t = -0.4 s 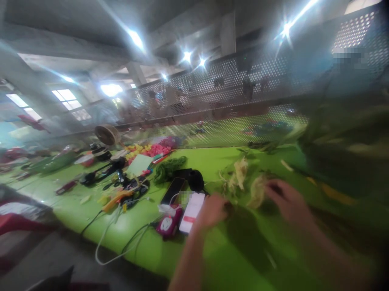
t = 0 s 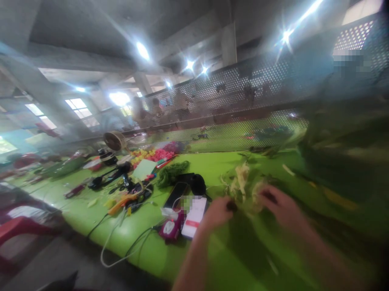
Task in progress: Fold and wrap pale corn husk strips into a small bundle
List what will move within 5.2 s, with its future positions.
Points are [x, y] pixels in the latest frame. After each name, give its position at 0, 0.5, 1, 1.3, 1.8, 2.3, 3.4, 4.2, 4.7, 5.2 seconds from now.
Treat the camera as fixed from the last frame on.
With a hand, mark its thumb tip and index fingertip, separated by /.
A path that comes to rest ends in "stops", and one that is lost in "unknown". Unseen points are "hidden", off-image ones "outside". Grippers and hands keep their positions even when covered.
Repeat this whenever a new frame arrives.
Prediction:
pale corn husk strip: [236, 204] [247, 201] [247, 202] [248, 203] [251, 207] [253, 205] [250, 202] [251, 201] [251, 201] [247, 200]
left hand: [231, 213]/[235, 210] [250, 207]/[245, 202] [250, 204]/[246, 204] [250, 206]/[247, 204] [256, 215]/[251, 211] [255, 209]/[251, 209] [253, 201]/[251, 206] [253, 202]/[251, 205] [255, 201]/[251, 206] [250, 199]/[248, 204]
right hand: [259, 195]/[257, 197] [252, 200]/[251, 203] [251, 199]/[250, 204] [251, 200]/[251, 204] [252, 198]/[253, 204] [256, 197]/[256, 198] [255, 199]/[253, 201] [255, 200]/[252, 201] [254, 200]/[253, 204] [251, 202]/[252, 205]

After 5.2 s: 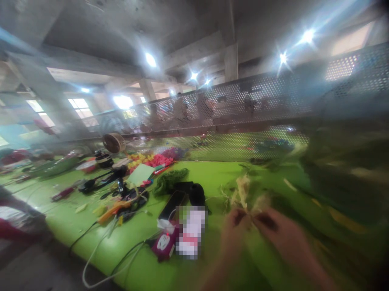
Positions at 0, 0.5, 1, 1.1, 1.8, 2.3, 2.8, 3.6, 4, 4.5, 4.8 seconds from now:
left hand: [253, 215]/[251, 220] [255, 220]/[254, 221] [253, 214]/[250, 217] [254, 215]/[250, 218] [243, 209]/[249, 216] [254, 216]/[256, 217] [250, 213]/[250, 212] [256, 218]/[249, 216] [256, 218]/[249, 215] [255, 218]/[250, 217] [255, 219]/[253, 219]
right hand: [255, 219]/[255, 222] [258, 216]/[258, 221] [257, 216]/[257, 224] [258, 216]/[257, 223] [257, 215]/[258, 223] [263, 212]/[262, 213] [258, 214]/[258, 219] [254, 215]/[255, 218] [255, 215]/[254, 219] [254, 216]/[254, 219] [258, 215]/[259, 219]

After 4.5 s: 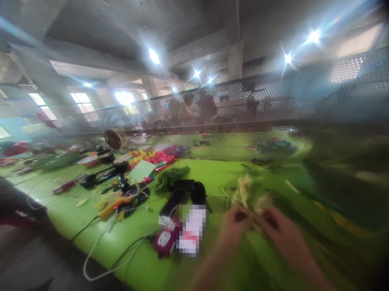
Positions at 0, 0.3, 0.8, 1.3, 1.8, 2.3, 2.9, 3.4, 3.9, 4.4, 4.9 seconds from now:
left hand: [257, 218]/[251, 217] [257, 219]/[255, 219] [259, 222]/[252, 217] [254, 218]/[251, 215] [255, 219]/[251, 216] [255, 215]/[256, 220] [250, 212]/[250, 213] [254, 215]/[254, 217] [255, 218]/[257, 219] [259, 224]/[260, 221] [247, 210]/[250, 211]
right hand: [256, 216]/[256, 219] [260, 215]/[261, 219] [261, 213]/[265, 217] [259, 216]/[259, 214] [257, 214]/[257, 207] [260, 215]/[261, 216] [257, 222]/[247, 219] [258, 218]/[257, 218] [262, 214]/[261, 214] [261, 217]/[260, 220] [258, 219]/[255, 223]

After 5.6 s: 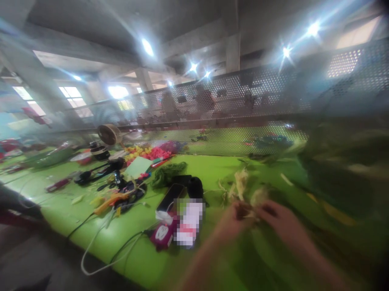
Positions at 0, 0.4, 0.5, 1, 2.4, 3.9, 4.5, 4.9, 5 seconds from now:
pale corn husk strip: [252, 213] [255, 216] [255, 218] [253, 214] [254, 211] [258, 218] [255, 211] stops
left hand: [260, 221]/[251, 211] [259, 224]/[254, 219] [257, 225]/[255, 221] [256, 218]/[259, 218] [258, 216]/[257, 216] [255, 215]/[254, 217] [248, 207]/[247, 207] [250, 210]/[251, 214] [250, 212]/[253, 215]
right hand: [254, 209]/[257, 216] [256, 208]/[261, 217] [257, 208]/[262, 218] [257, 207]/[260, 214] [257, 207]/[259, 214] [259, 207]/[260, 211] [266, 202]/[263, 202] stops

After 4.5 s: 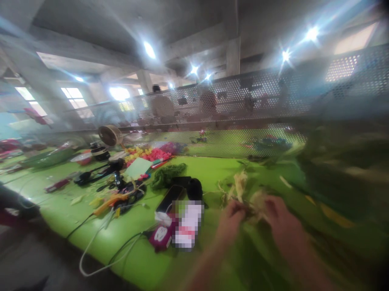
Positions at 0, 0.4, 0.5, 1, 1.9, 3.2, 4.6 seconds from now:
pale corn husk strip: [254, 213] [253, 214] [255, 214] [252, 209] [230, 202] [245, 210] [245, 212]
left hand: [247, 209]/[246, 209] [249, 212]/[249, 216] [249, 214]/[252, 217] [255, 215]/[255, 217] [227, 197]/[228, 201] [252, 209]/[249, 214] [241, 208]/[240, 208]
right hand: [265, 204]/[262, 204] [264, 205]/[260, 205] [264, 204]/[262, 203] [256, 209]/[255, 210] [251, 267]/[249, 269] [253, 211]/[253, 213] [255, 219]/[251, 219]

